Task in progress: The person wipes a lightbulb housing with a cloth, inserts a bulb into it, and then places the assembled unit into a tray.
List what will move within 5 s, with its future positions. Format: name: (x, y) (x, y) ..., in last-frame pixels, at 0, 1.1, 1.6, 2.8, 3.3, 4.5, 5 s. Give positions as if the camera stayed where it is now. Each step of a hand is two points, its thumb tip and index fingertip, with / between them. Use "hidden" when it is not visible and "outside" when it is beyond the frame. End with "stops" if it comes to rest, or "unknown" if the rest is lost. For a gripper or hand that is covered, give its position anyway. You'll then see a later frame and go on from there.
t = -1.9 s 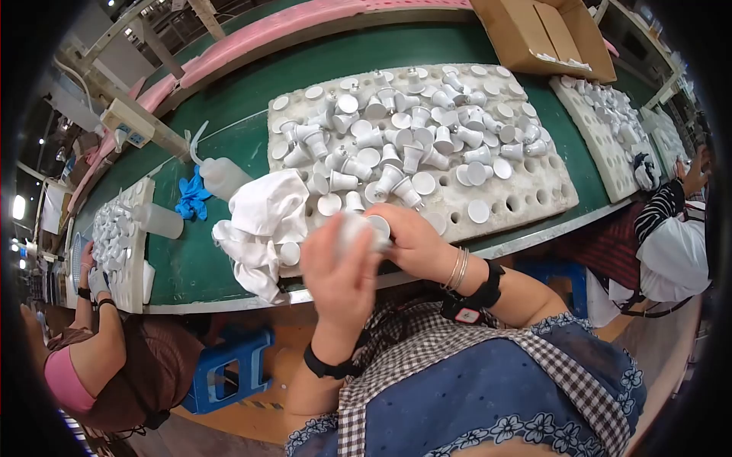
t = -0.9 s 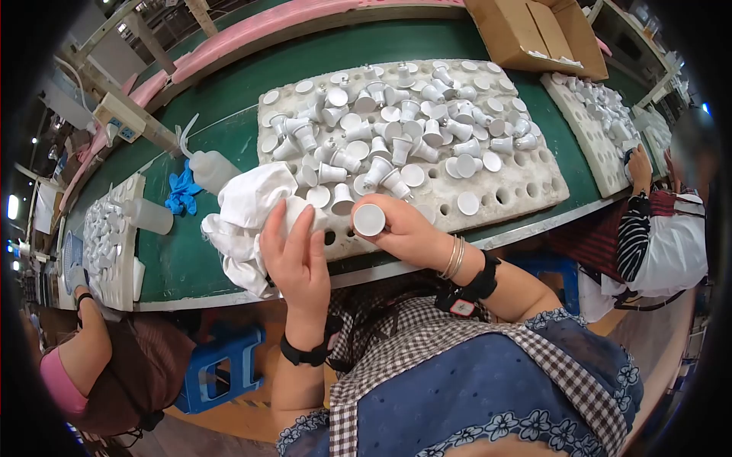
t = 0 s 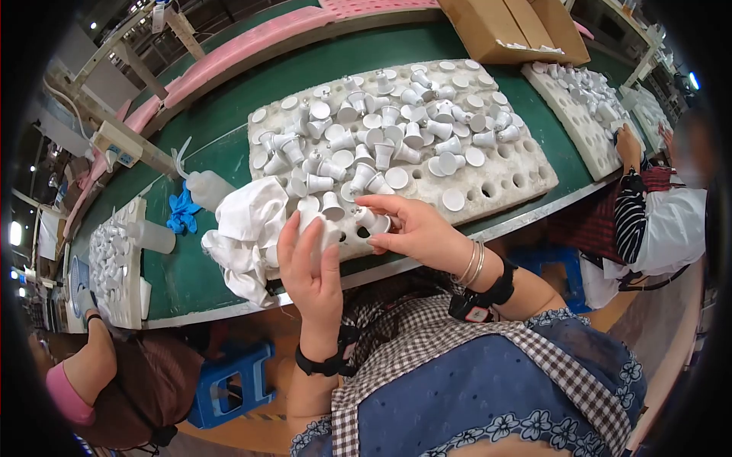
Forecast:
small white sponge pad: (317, 234) (327, 238) (354, 226) (339, 231) (349, 212) (304, 240) (189, 249)
white cloth: (246, 234) (246, 234) (246, 234) (246, 234) (246, 234) (335, 226) (237, 234)
white lightbulb housing: (373, 222) (363, 228) (378, 230) (370, 228) (375, 227) hidden (390, 188)
left hand: (331, 245)/(320, 222) (354, 240)/(343, 218) (366, 239)/(364, 216) (367, 236)/(356, 219) (362, 230)/(361, 210) (326, 239)/(306, 204) (198, 241)/(177, 235)
right hand: (371, 240)/(358, 207) (374, 233)/(357, 208) (385, 216)/(360, 217) (382, 222)/(360, 215) (388, 211)/(364, 215) (347, 243)/(329, 241) (408, 186)/(385, 164)

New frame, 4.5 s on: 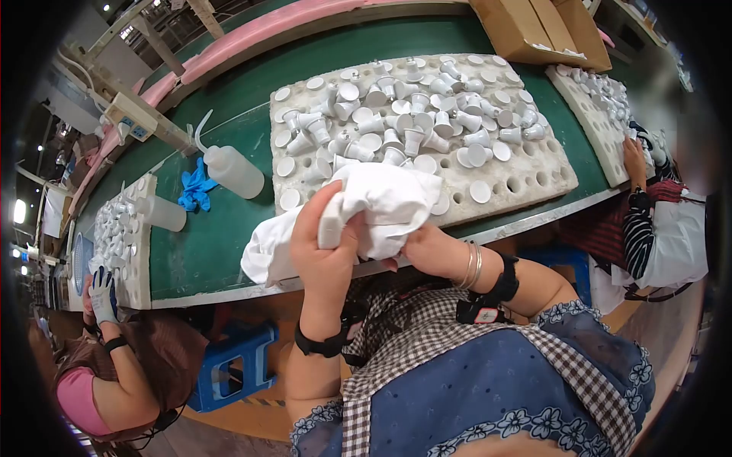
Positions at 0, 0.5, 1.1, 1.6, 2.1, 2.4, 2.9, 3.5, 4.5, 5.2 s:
small white sponge pad: (332, 222) (203, 226) (218, 256) (298, 238) (356, 214) (360, 211) (405, 203) (406, 214) (387, 213) (360, 183)
white cloth: (364, 209) (255, 213) (270, 215) stops
white lightbulb housing: hidden (423, 175) (561, 26) hidden hidden hidden hidden hidden hidden hidden
white lightbulb housing: (480, 192) (480, 192) (480, 192) (480, 192) (483, 195) (493, 183) (418, 207) (415, 205) (414, 213) (415, 213)
left hand: (354, 222)/(336, 185) (214, 218)/(192, 211) (233, 238)/(199, 230) (318, 238)/(287, 208) (360, 224)/(340, 190) (358, 215)/(351, 189) (418, 225)/(419, 198) (413, 229)/(412, 204) (409, 230)/(412, 212) (383, 202)/(384, 183)
right hand: (375, 228)/(356, 225) (443, 174)/(417, 150) (566, 32)/(563, 30) (504, 187)/(511, 172) (481, 212)/(484, 183) (494, 172)/(487, 171) (403, 226)/(402, 208) (405, 219)/(406, 199) (401, 223)/(403, 206) (400, 225)/(401, 207)

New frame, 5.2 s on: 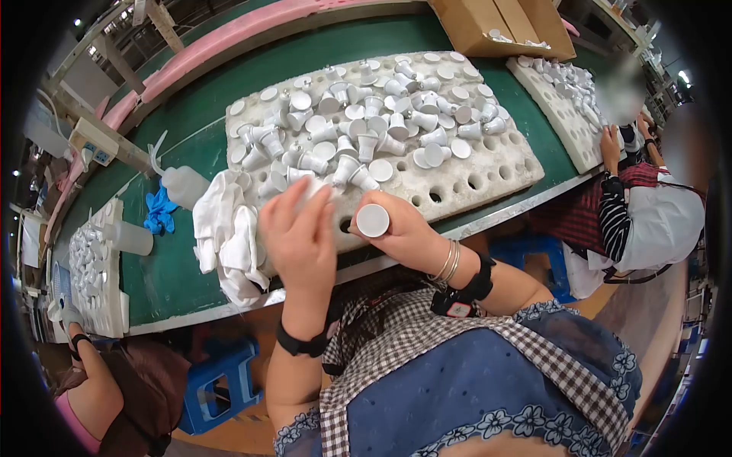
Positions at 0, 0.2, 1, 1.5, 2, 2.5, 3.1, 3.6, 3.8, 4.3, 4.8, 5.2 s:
small white sponge pad: (311, 197) (341, 218) (321, 215) (324, 207) (340, 232) (315, 208) (327, 200) (233, 220) (231, 235) (285, 250) (174, 269) (202, 268)
white cloth: (229, 235) (229, 235) (229, 235) (229, 235) (229, 235) (229, 235) (229, 235) (229, 235) (230, 217) (305, 211) (167, 244) (220, 232)
white lightbulb housing: (372, 221) (363, 221) (387, 200) (378, 231) (376, 237) (373, 212) (374, 220) (380, 210) (369, 216) (438, 134) (482, 81) (502, 29)
left hand: (336, 213)/(335, 194) (348, 234)/(346, 213) (330, 233)/(321, 209) (343, 230)/(340, 205) (366, 242)/(359, 211) (326, 216)/(316, 194) (348, 222)/(348, 202) (263, 220)/(247, 200) (235, 234)/(212, 216) (308, 241)/(283, 217) (177, 257)/(154, 251) (209, 260)/(182, 246)
right hand: (356, 234)/(356, 217) (357, 237)/(354, 217) (383, 222)/(371, 182) (382, 248)/(367, 184) (388, 230)/(363, 190) (381, 218)/(366, 200) (384, 225)/(366, 203) (389, 232)/(374, 187) (376, 234)/(365, 182) (318, 258)/(303, 206) (490, 79)/(476, 70) (511, 24)/(500, 19)

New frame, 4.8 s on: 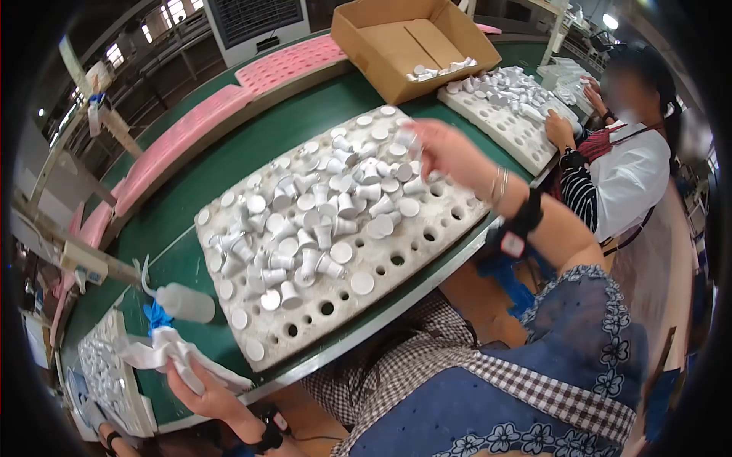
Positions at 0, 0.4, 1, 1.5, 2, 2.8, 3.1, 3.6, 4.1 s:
small white sponge pad: (189, 374) (213, 369) (274, 342) (329, 316) (343, 308) (349, 298) (312, 302) (319, 297) (337, 301)
white cloth: (177, 354) (218, 339) (219, 349) stops
white lightbulb housing: (407, 139) (417, 72) hidden hidden hidden hidden hidden hidden hidden
white lightbulb housing: (361, 283) (361, 283) (358, 285) (349, 293) (351, 287) (346, 289) (345, 290) (366, 262) (357, 295)
left hand: (189, 364)/(168, 362) (217, 362)/(191, 354) (279, 352)/(255, 326) (343, 325)/(320, 304) (361, 315)/(348, 296) (359, 312)/(351, 292) (332, 311)/(319, 292) (339, 311)/(325, 291) (352, 312)/(346, 292)
right hand: (413, 137)/(400, 129) (424, 64)/(414, 62) (362, 299)/(358, 270) (350, 307)/(340, 292) (352, 302)/(341, 290) (352, 305)/(343, 292) (354, 303)/(335, 286) (361, 274)/(347, 259) (359, 310)/(336, 288)

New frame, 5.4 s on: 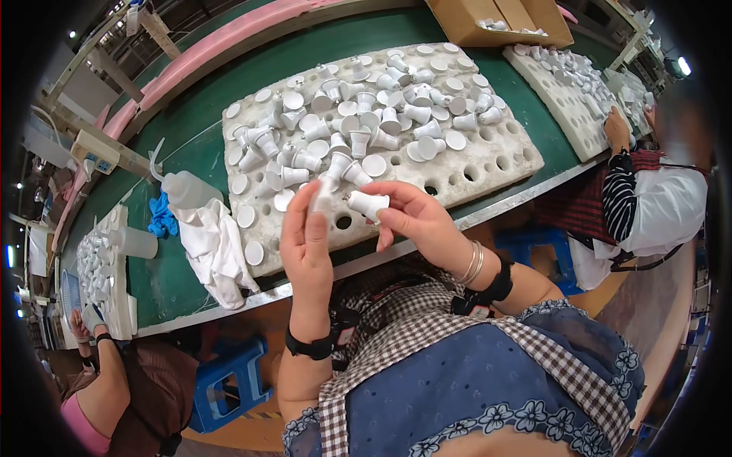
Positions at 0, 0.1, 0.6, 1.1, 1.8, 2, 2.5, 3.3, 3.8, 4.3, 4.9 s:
small white sponge pad: (324, 199) (322, 201) (342, 202) (298, 224) (306, 228) (316, 229) (316, 228) (341, 191) (341, 187) (386, 206) (351, 191)
white lightbulb housing: (368, 205) (368, 205) (376, 211) (482, 101) hidden hidden hidden hidden hidden hidden hidden
white lightbulb housing: (429, 147) (429, 147) (429, 147) (429, 147) (429, 147) (427, 157) (427, 166) (382, 205) (387, 203) (406, 214) (393, 194)
left hand: (331, 211)/(321, 188) (341, 215)/(327, 190) (359, 219)/(356, 198) (311, 240)/(305, 217) (326, 245)/(315, 224) (341, 247)/(326, 226) (350, 252)/(330, 224) (361, 210)/(355, 189) (364, 202)/(358, 180) (390, 218)/(388, 194) (368, 213)/(359, 192)
right hand: (376, 222)/(363, 192) (384, 200)/(362, 196) (390, 193)/(366, 209) (492, 87)/(476, 97) (435, 145)/(436, 126) (427, 173)/(424, 141) (417, 184)/(411, 170) (381, 223)/(367, 198) (383, 220)/(370, 199) (379, 221)/(371, 201) (392, 214)/(376, 176)

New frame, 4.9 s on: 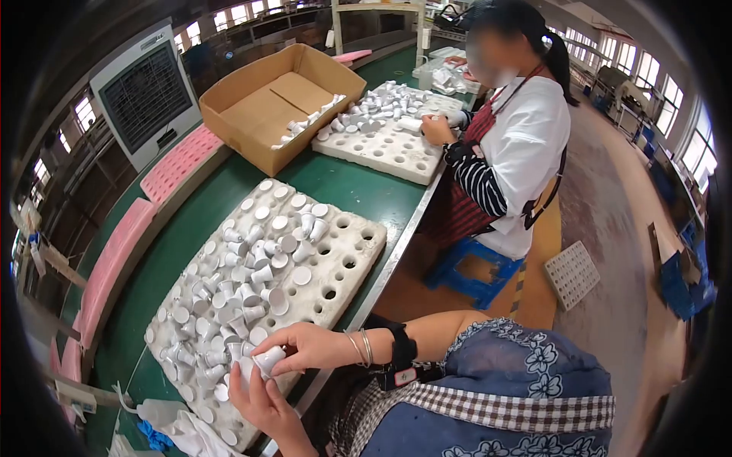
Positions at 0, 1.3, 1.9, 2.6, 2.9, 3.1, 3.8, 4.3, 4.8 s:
small white sponge pad: (246, 372) (260, 390) (262, 378) (268, 388) (246, 394) (248, 394) (238, 381) (260, 373) (250, 397)
white lightbulb housing: (269, 361) (289, 369) (282, 375) (280, 385) (259, 387) (262, 387) (272, 373) (277, 370) (261, 125)
left hand: (264, 381)/(253, 368) (274, 396)/(256, 382) (277, 385)/(263, 372) (281, 384)/(260, 369) (261, 385)/(248, 374) (263, 387)/(247, 374) (267, 383)/(251, 370) (277, 385)/(265, 370) (270, 400)/(256, 389)
right hand: (278, 373)/(254, 353) (298, 375)/(280, 359) (287, 369)/(273, 368) (281, 365)/(283, 389) (292, 394)/(261, 357) (293, 396)/(258, 364) (280, 353)/(280, 370) (284, 349)/(286, 368) (271, 127)/(265, 140)

